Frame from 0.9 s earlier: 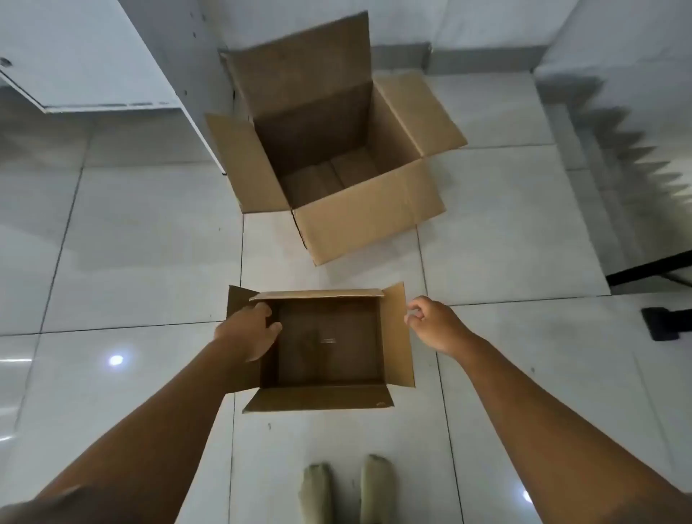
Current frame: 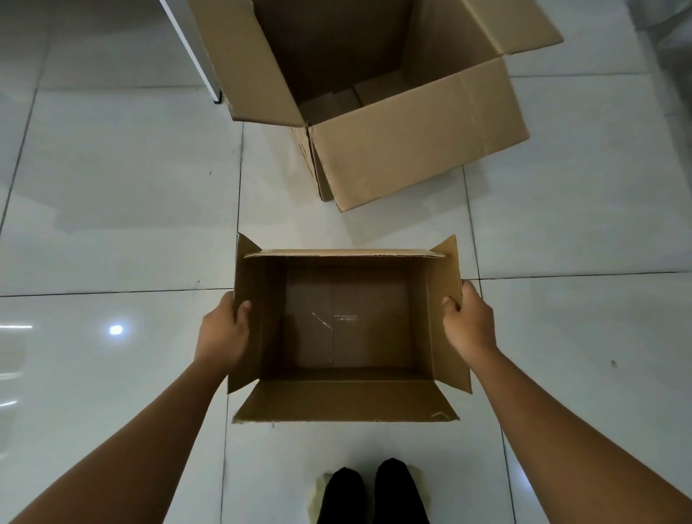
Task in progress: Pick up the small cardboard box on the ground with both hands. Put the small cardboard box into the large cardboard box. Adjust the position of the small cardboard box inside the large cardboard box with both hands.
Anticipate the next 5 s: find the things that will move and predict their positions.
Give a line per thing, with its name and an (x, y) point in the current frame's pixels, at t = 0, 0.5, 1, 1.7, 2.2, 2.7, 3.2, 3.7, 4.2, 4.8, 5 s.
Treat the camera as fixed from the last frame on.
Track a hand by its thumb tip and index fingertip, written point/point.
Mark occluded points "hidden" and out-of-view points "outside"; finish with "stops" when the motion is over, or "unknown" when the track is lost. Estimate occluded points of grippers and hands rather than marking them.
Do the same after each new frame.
small cardboard box: (346, 326) (410, 337) outside outside outside outside outside (373, 48) (369, 45) outside outside
large cardboard box: (368, 76) (368, 76) (368, 76) (368, 76) (368, 76) (368, 76) (368, 76) (368, 76) (367, 47) (358, 1) (358, 4)
left hand: (246, 299)/(242, 301) (273, 281)/(265, 301) outside/(394, 78) outside outside outside outside/(277, 6) (286, 49)/(282, 49) (353, 91)/(305, 88) (308, 25)/(281, 7) (278, 38)/(234, 42)
right hand: (448, 297)/(461, 280) (550, 291)/(553, 286) outside outside outside outside outside outside (437, 63)/(458, 32) (424, 8)/outside (448, 15)/outside

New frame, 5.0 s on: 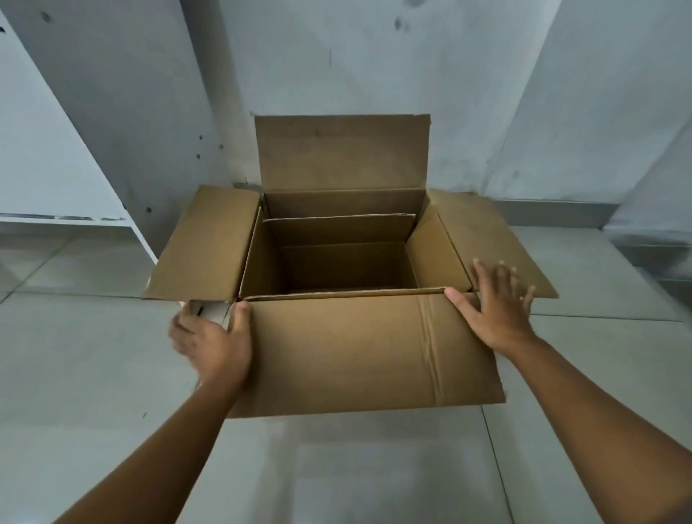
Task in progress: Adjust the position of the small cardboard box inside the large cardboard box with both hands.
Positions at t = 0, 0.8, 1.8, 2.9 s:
small cardboard box: (344, 256) (311, 198) (270, 172) (274, 163)
large cardboard box: (346, 265) (313, 209) (272, 182) (274, 172)
left hand: (241, 302)/(189, 301) (248, 225)/(192, 203) (209, 197)/(209, 203) (219, 183)/(216, 190)
right hand: (452, 288)/(479, 258) (393, 219)/(408, 219) (345, 178)/(346, 196) (345, 169)/(347, 190)

